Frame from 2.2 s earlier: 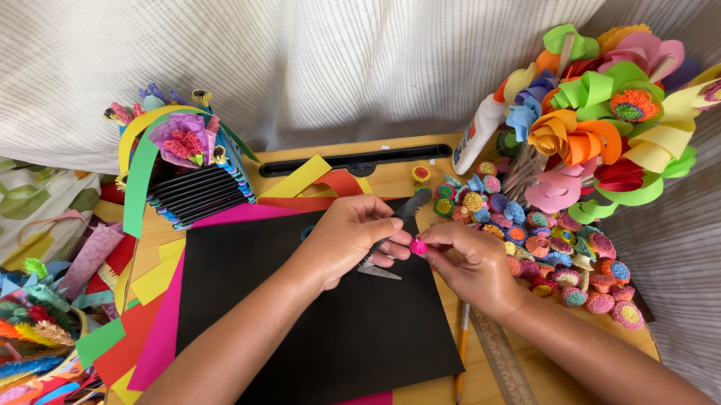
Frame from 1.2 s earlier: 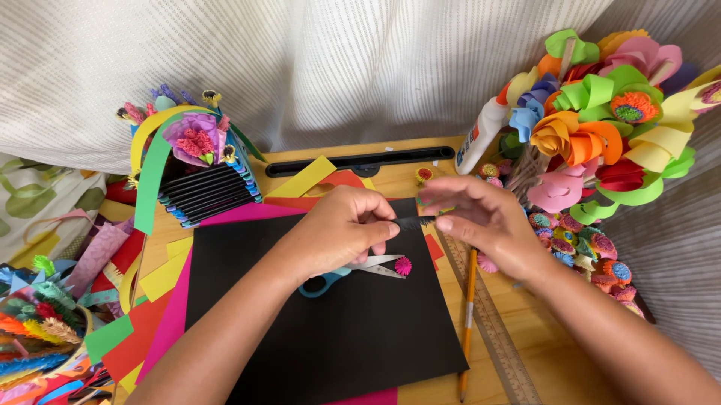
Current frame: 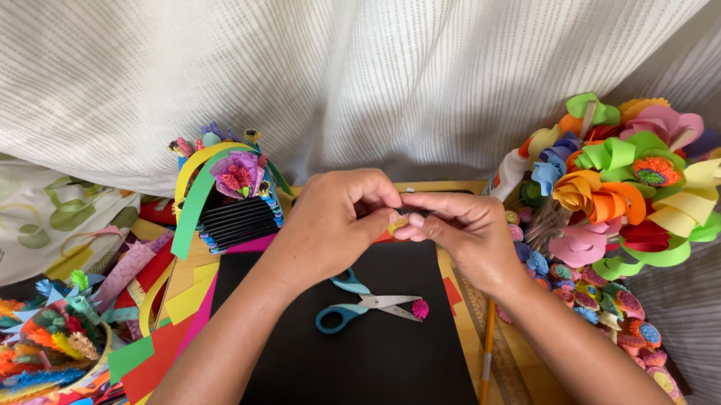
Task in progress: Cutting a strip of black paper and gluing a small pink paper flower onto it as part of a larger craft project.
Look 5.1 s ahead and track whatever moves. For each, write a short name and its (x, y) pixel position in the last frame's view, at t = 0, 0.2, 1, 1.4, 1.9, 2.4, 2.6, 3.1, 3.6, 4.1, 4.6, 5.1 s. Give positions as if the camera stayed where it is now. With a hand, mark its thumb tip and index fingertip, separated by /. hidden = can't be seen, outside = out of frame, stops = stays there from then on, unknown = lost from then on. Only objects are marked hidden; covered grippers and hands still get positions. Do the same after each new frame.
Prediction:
fringed black paper strip: (406, 210) (408, 212) (408, 206) (407, 204) (408, 209) (411, 207) (409, 209) (410, 209) (413, 209) (414, 207) (422, 206) (424, 198)
left hand: (392, 217)/(401, 210) (393, 219)/(402, 213) (395, 213)/(406, 212) (401, 208)/(409, 197) (396, 214)/(408, 201) (398, 215)/(408, 203) (392, 210)/(406, 203) (400, 215)/(410, 205) (400, 214)/(409, 207) (399, 220)/(407, 208) (400, 221)/(408, 207) (399, 210)/(406, 197)
right hand: (407, 222)/(401, 193) (404, 224)/(397, 193) (414, 215)/(410, 196) (417, 210)/(412, 194) (420, 213)/(415, 197) (410, 221)/(411, 199) (418, 217)/(420, 203) (414, 218)/(414, 201) (412, 219)/(413, 203) (414, 219)/(415, 197) (411, 216)/(414, 192) (422, 205)/(423, 191)

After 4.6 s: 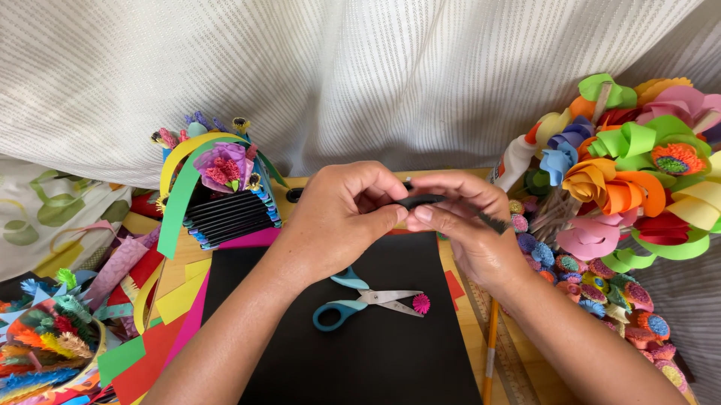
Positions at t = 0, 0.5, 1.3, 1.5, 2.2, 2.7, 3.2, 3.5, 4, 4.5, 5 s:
fringed black paper strip: (424, 199) (426, 191) (444, 212) (441, 201) (444, 214) (447, 215) (442, 207) (447, 216) (447, 216) (454, 209) (446, 199)
left hand: (400, 215)/(409, 201) (399, 204)/(406, 190) (405, 205)/(420, 204) (399, 203)/(412, 188) (385, 201)/(402, 195) (388, 201)/(404, 196) (396, 208)/(405, 192) (392, 204)/(408, 201) (390, 206)/(408, 197) (391, 202)/(410, 193) (379, 195)/(394, 179)
right hand: (412, 210)/(415, 184) (424, 198)/(425, 183) (408, 208)/(408, 190) (421, 200)/(421, 185) (403, 212)/(407, 185) (406, 209)/(408, 189) (408, 205)/(407, 187) (401, 207)/(398, 191) (401, 211)/(401, 189) (412, 198)/(413, 188) (415, 197)/(416, 179)

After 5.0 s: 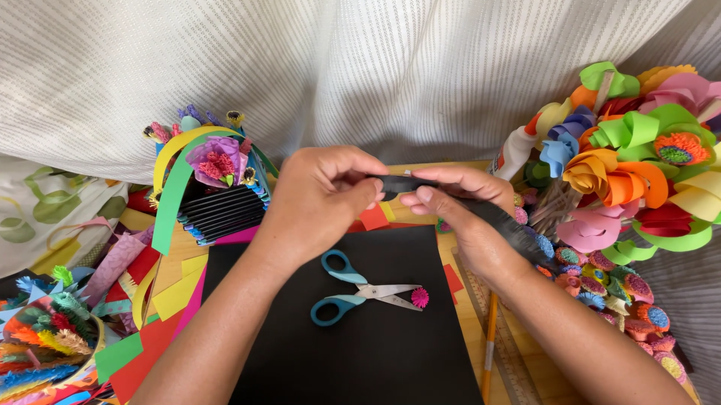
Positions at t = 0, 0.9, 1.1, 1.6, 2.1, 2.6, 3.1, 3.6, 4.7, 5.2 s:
fringed black paper strip: (445, 191) (465, 189) (471, 197) (453, 191) (451, 197) (447, 188) (447, 188) (447, 193) (409, 191) (408, 198)
left hand: (377, 188)/(392, 172) (394, 202)/(401, 189) (409, 206)/(413, 201) (397, 199)/(402, 198) (400, 201)/(400, 206) (399, 200)/(399, 199) (398, 206)/(400, 189) (398, 199)/(402, 201) (405, 188)/(401, 186) (398, 197)/(402, 201)
right hand: (414, 189)/(414, 171) (429, 177)/(420, 169) (432, 172)/(411, 171) (417, 189)/(404, 186) (418, 182)/(409, 200) (416, 190)/(407, 192) (414, 190)/(404, 196) (404, 201)/(402, 197) (408, 201)/(418, 164) (422, 196)/(412, 164)

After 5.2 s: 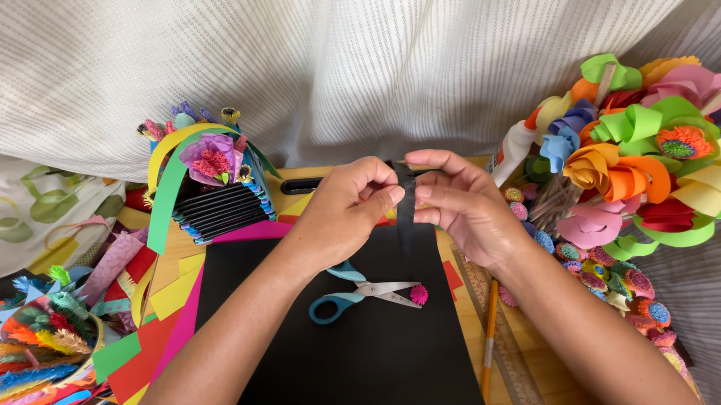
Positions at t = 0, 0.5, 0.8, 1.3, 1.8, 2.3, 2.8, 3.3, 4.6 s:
right hand: (419, 192)/(409, 159) (416, 192)/(415, 154) (414, 195)/(416, 150) (416, 197)/(420, 139) (414, 196)/(424, 136) (421, 192)/(433, 130) (412, 204)/(420, 136) (417, 205)/(421, 134) (416, 207)/(424, 131)

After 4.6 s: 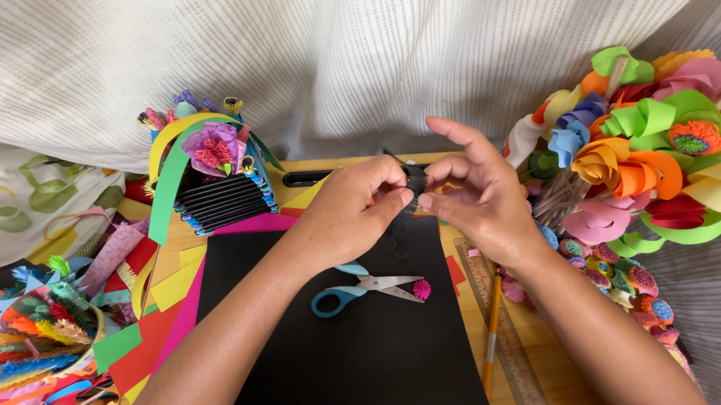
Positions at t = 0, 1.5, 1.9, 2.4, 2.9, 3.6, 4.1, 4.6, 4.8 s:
left hand: (403, 194)/(405, 197) (406, 213)/(400, 203) (398, 194)/(401, 198) (396, 194)/(403, 199) (397, 194)/(403, 200) (404, 188)/(407, 195) (406, 189)/(408, 195) (409, 187)/(410, 194) (406, 182)/(402, 192)
right hand: (421, 201)/(430, 124) (414, 198)/(428, 127) (418, 198)/(424, 127) (418, 207)/(421, 129) (413, 208)/(419, 134) (414, 200)/(423, 129) (422, 192)/(430, 126) (423, 192)/(435, 120) (419, 194)/(430, 119)

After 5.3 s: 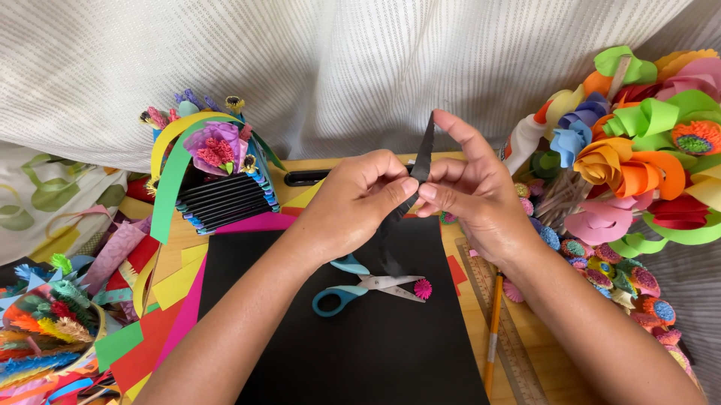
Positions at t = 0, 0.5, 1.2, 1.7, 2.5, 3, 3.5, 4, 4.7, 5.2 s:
right hand: (422, 191)/(436, 115) (423, 191)/(435, 115) (428, 186)/(433, 117) (422, 191)/(427, 122) (423, 185)/(435, 121) (422, 189)/(428, 127) (427, 186)/(431, 132) (420, 192)/(425, 132) stops

